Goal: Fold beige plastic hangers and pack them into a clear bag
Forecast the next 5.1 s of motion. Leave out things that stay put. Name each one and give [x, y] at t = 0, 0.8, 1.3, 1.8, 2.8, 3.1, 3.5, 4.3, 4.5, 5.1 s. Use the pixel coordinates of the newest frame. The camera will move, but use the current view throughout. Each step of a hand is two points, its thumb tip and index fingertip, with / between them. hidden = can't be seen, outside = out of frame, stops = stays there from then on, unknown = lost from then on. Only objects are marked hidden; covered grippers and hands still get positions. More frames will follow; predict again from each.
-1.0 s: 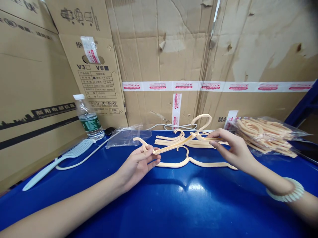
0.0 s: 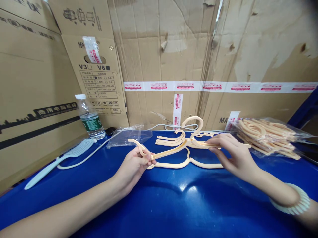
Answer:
beige plastic hanger: [188, 141] [191, 137] [189, 145] [190, 157] [190, 162] stops
small beige hanger end piece: [141, 147] [138, 147] [145, 155] [141, 168] [141, 166] [135, 168] [132, 164] [135, 158] [136, 156] [140, 158]
left hand: [156, 157]/[149, 156] [152, 151]/[153, 148] [182, 215]/[198, 220] [181, 217]/[196, 217] [171, 193]/[181, 185] [164, 176]/[172, 166] [160, 166]/[166, 166] [158, 162]/[165, 162] [157, 161]/[164, 161] [162, 171]/[170, 169]
right hand: [213, 147]/[208, 147] [209, 153]/[202, 149] [204, 160]/[204, 162] [209, 172]/[211, 173] [217, 172]/[207, 161] [230, 174]/[217, 161] [234, 171]/[232, 167] [237, 169]/[234, 165] [237, 169]/[234, 165] [226, 165]/[224, 161]

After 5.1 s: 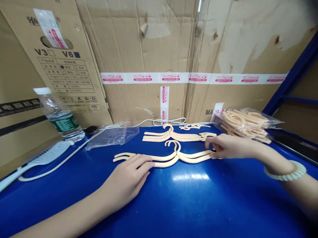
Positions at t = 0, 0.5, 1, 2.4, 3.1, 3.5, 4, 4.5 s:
small beige hanger end piece: [200, 126] [200, 126] [200, 126] [200, 126] [199, 126] [201, 127] [206, 123] [174, 143]
left hand: [148, 169]/[157, 166] [140, 162]/[150, 162] [154, 179]/[162, 179] [155, 187]/[166, 190] [154, 184]/[165, 190] [155, 184]/[166, 191] [155, 184]/[166, 190] [156, 166]/[174, 175]
right hand: [211, 156]/[209, 152] [210, 156]/[209, 154] [207, 140]/[206, 141] [218, 123]/[216, 126] [209, 128]/[204, 129] [213, 130]/[211, 132] [215, 128]/[214, 132] [189, 140]/[187, 145]

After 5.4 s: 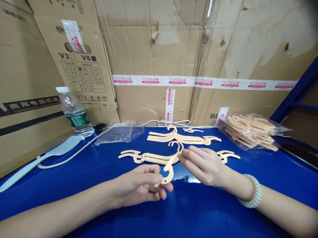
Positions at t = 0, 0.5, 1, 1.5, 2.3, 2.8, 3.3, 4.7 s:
beige plastic hanger: [174, 137] [174, 137] [174, 137] [175, 137] [178, 126] [185, 131] [190, 130] [189, 138]
small beige hanger end piece: [169, 168] [170, 169] [169, 175] [149, 147] [138, 139] [134, 142] [136, 141] [137, 144]
left hand: [165, 179]/[156, 180] [165, 173]/[160, 182] [166, 181]/[178, 186] [157, 155]/[153, 155] [149, 146]/[143, 145] [145, 143]/[142, 144] [146, 143]/[145, 147] [148, 148]/[144, 151]
right hand: [186, 161]/[181, 161] [189, 162]/[183, 164] [186, 167]/[180, 167] [196, 142]/[193, 140] [198, 138]/[195, 136] [204, 139]/[202, 140] [209, 138]/[206, 138] [210, 140]/[205, 139]

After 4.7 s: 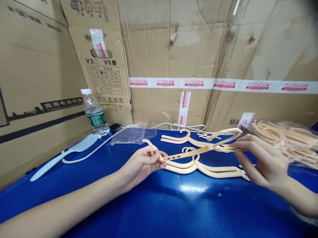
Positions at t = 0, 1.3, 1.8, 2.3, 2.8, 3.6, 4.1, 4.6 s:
beige plastic hanger: [211, 147] [196, 142] [206, 132] [196, 164] [200, 170] stops
small beige hanger end piece: [152, 147] [140, 143] [153, 121] [140, 175] [143, 173] [146, 166] [145, 166] [143, 170]
left hand: [165, 154]/[160, 157] [158, 149]/[153, 150] [178, 185]/[178, 191] outside [183, 223]/[191, 211] [179, 210]/[189, 205] [182, 212]/[190, 207] [178, 213]/[189, 208]
right hand: [237, 151]/[232, 149] [220, 158]/[215, 153] [223, 157]/[221, 155] [219, 182]/[228, 189] [227, 184]/[229, 189] [238, 174]/[230, 165] [234, 179]/[232, 172] [233, 179]/[232, 173]

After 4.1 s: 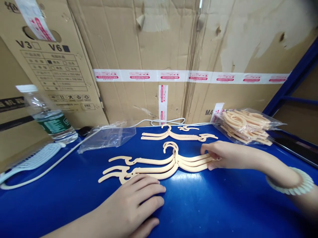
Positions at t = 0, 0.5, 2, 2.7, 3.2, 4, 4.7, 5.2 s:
small beige hanger end piece: [117, 175] [112, 183] [109, 177] stops
small beige hanger end piece: [184, 128] [184, 128] [184, 128] [184, 128] [185, 128] [184, 126] [187, 128] [172, 131]
left hand: [159, 216]/[167, 207] [156, 218]/[167, 209] [154, 215]/[169, 206] [154, 217]/[170, 209] [153, 218]/[168, 210] [153, 217]/[168, 212] [152, 219]/[169, 212] [156, 201]/[165, 194]
right hand: [209, 167]/[208, 161] [208, 167]/[207, 161] [203, 136]/[202, 136] [198, 131]/[195, 129] [196, 130]/[193, 131] [194, 132]/[197, 130] [198, 127]/[193, 128] [186, 130]/[182, 131]

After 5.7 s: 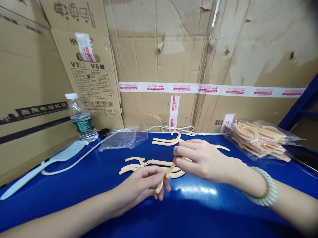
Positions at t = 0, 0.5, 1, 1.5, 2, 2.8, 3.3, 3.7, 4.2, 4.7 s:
beige plastic hanger: [178, 140] [178, 140] [179, 140] [187, 131] [205, 151] [202, 168] [200, 174] [195, 166] [193, 151] [195, 146]
small beige hanger end piece: [166, 176] [159, 166] [153, 165] [149, 165] [146, 158] [145, 157] [141, 158] [141, 159] [138, 159] [134, 168]
left hand: [168, 174]/[169, 181] [170, 181]/[162, 181] [169, 183]/[164, 181] [163, 172]/[158, 175] [158, 162]/[154, 166] [158, 162]/[154, 166] [157, 166]/[150, 168] [157, 169]/[149, 168] [158, 164]/[147, 166] [175, 205]/[180, 213]
right hand: [177, 160]/[183, 167] [195, 145]/[193, 144] [192, 148]/[195, 146] [202, 142]/[202, 140] [217, 156]/[215, 156] [219, 164]/[213, 161] [220, 169]/[211, 164] [219, 170]/[212, 165] [217, 167]/[208, 162] [217, 168]/[209, 162]

